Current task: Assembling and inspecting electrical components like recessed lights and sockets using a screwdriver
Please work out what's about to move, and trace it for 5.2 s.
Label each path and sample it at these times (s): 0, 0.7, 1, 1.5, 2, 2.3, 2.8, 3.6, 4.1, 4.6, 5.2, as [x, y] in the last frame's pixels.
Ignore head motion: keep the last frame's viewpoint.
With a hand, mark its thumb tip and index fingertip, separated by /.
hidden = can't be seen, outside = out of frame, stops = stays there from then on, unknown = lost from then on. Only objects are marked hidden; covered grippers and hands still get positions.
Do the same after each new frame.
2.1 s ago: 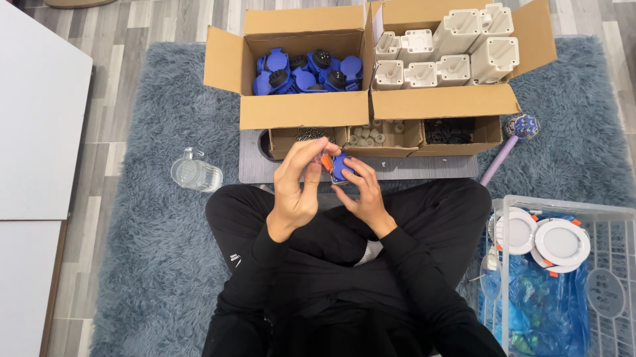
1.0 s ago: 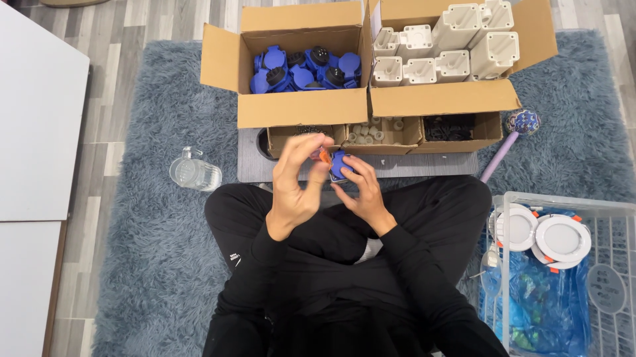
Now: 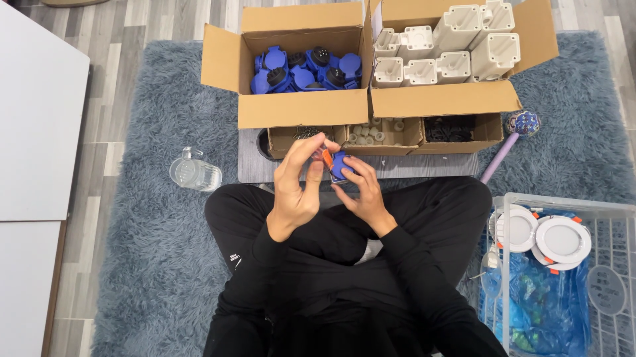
orange-handled screwdriver: [327, 159] [325, 158] [329, 161] [327, 160] [328, 161] [324, 159] [326, 158] [332, 160] [330, 156] [279, 139] [303, 139]
left hand: [324, 161]/[326, 133] [338, 164]/[328, 136] [325, 161]/[330, 135] [319, 161]/[327, 134] [324, 162]/[329, 136] [333, 164]/[328, 137] [337, 164]/[327, 136] [329, 162]/[333, 136] [338, 165]/[328, 126] [290, 140]/[239, 120] [310, 137]/[286, 126]

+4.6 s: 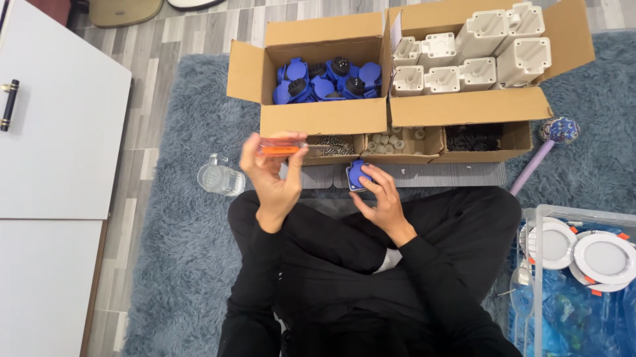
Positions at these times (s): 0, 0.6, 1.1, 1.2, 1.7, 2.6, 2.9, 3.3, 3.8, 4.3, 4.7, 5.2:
orange-handled screwdriver: [294, 148] [319, 147] [288, 152] [287, 152] [273, 158] [262, 161] [265, 162] [271, 167] [258, 175] [267, 174] [276, 170] [283, 167]
small metal screw: hidden hidden hidden hidden hidden [341, 144] [347, 150] [352, 157] [339, 170] [334, 175] stops
left hand: [305, 149]/[256, 130] [326, 145]/[302, 135] [297, 151]/[247, 144] [293, 152]/[241, 146] [276, 155]/[217, 155] [259, 157]/[195, 158] [259, 158]/[197, 158] [266, 162]/[203, 159] [256, 171]/[182, 167] [273, 171]/[205, 157] [283, 171]/[220, 150] [292, 167]/[233, 145]
right hand: [350, 191]/[359, 176] [349, 192]/[357, 177] [349, 192]/[356, 176] [349, 192]/[357, 175] [339, 158]/[342, 140] [343, 148]/[341, 140] [351, 152]/[352, 141] [354, 161]/[359, 151] [348, 179]/[353, 163] [341, 189]/[343, 188] [348, 191]/[353, 196] [350, 191]/[361, 194]

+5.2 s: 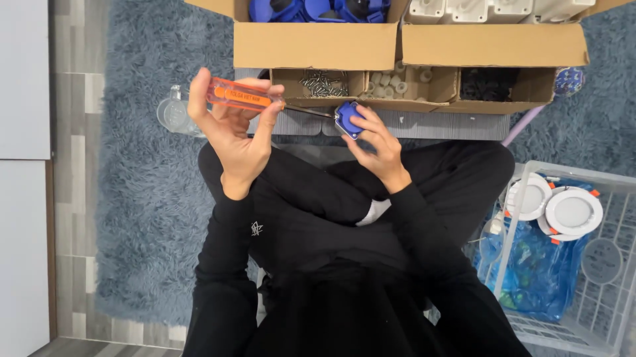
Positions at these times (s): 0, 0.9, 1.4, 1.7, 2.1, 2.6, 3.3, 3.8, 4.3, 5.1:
orange-handled screwdriver: [268, 102] [331, 84] stops
left hand: [279, 102]/[199, 68] [354, 98]/[335, 52] [340, 89]/[343, 53] [319, 78]/[340, 48] [326, 85]/[337, 49] [330, 89]/[338, 49] [338, 95]/[336, 51] [343, 95]/[333, 47] [342, 97]/[335, 51] [330, 90]/[331, 50]

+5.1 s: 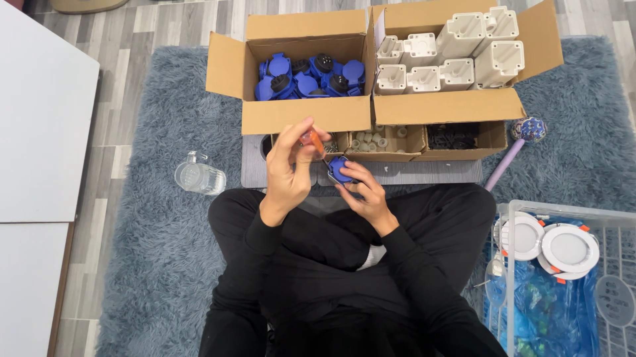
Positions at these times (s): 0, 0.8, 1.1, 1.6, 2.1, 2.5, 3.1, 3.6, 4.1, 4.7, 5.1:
orange-handled screwdriver: [318, 143] [318, 145] [323, 146] [303, 140] [267, 143] [272, 142] [255, 156] [256, 193] [267, 198] [271, 199] [263, 196]
small metal screw: hidden hidden hidden hidden hidden hidden hidden [339, 184] [348, 192] [348, 196] [338, 201]
left hand: [315, 146]/[314, 118] [328, 151]/[318, 119] [316, 146]/[322, 120] [304, 145]/[278, 106] [272, 145]/[236, 133] [276, 142]/[249, 133] [259, 158]/[218, 157] [240, 193]/[178, 188] [254, 198]/[197, 186] [259, 198]/[203, 185] [253, 194]/[198, 181]
right hand: [336, 184]/[344, 186] [336, 183]/[345, 185] [336, 182]/[345, 185] [338, 184]/[347, 187] [338, 186]/[346, 188] [337, 187]/[346, 189] [336, 186]/[345, 189] [362, 183]/[348, 173] [354, 193]/[348, 187] [350, 200]/[350, 193] [340, 205]/[341, 200]

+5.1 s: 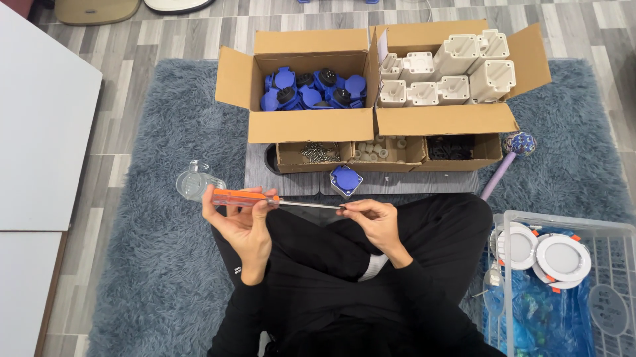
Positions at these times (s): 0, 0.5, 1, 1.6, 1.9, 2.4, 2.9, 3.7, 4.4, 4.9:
orange-handled screwdriver: [272, 201] [251, 201] [261, 200] [266, 196] [270, 178] [277, 169] [271, 179] [296, 184] [320, 183] [321, 186]
blue-capped socket with white housing: [346, 180] [345, 180] [344, 181] [346, 184] [346, 185] [341, 190] [347, 192] [364, 212] [354, 236] [354, 239]
small metal screw: [342, 208] [326, 202] [325, 204] [328, 204] [328, 194] [321, 187] [320, 189] [357, 176] [378, 178] [377, 179]
left hand: [263, 200]/[208, 186] [241, 200]/[179, 191] [261, 199]/[204, 184] [266, 195]/[209, 178] [275, 179]/[221, 157] [285, 169]/[237, 144] [277, 178]/[223, 158] [293, 183]/[263, 181] [313, 190]/[305, 184] [320, 199]/[311, 191]
right hand: [343, 213]/[345, 207] [328, 196]/[333, 181] [329, 193]/[331, 185] [334, 193]/[339, 194] [340, 194]/[345, 197] [342, 199]/[347, 201] [336, 204]/[360, 192] [353, 228]/[383, 204] [347, 251]/[369, 226] [348, 255]/[369, 228]

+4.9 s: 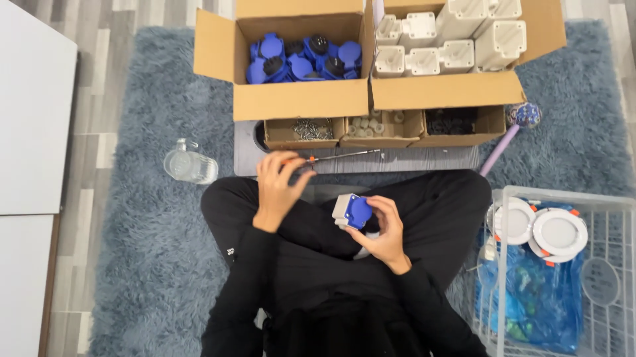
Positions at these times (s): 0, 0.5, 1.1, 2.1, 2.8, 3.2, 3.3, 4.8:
blue-capped socket with white housing: [352, 212] [347, 231] [360, 235] [358, 237] [362, 229] [359, 226] [360, 225] [369, 233]
left hand: [316, 171]/[306, 163] [336, 219]/[349, 205] [363, 257]/[361, 219] [348, 232]/[358, 216] [352, 241]/[354, 211] [354, 240]/[355, 210] [355, 244]/[357, 213] [362, 234]/[366, 217]
right hand: [346, 228]/[368, 201] [341, 251]/[355, 214] [363, 237]/[362, 216] [356, 255]/[360, 228] [361, 245]/[365, 215] [359, 246]/[365, 205] [368, 236]/[367, 206] [368, 253]/[371, 217]

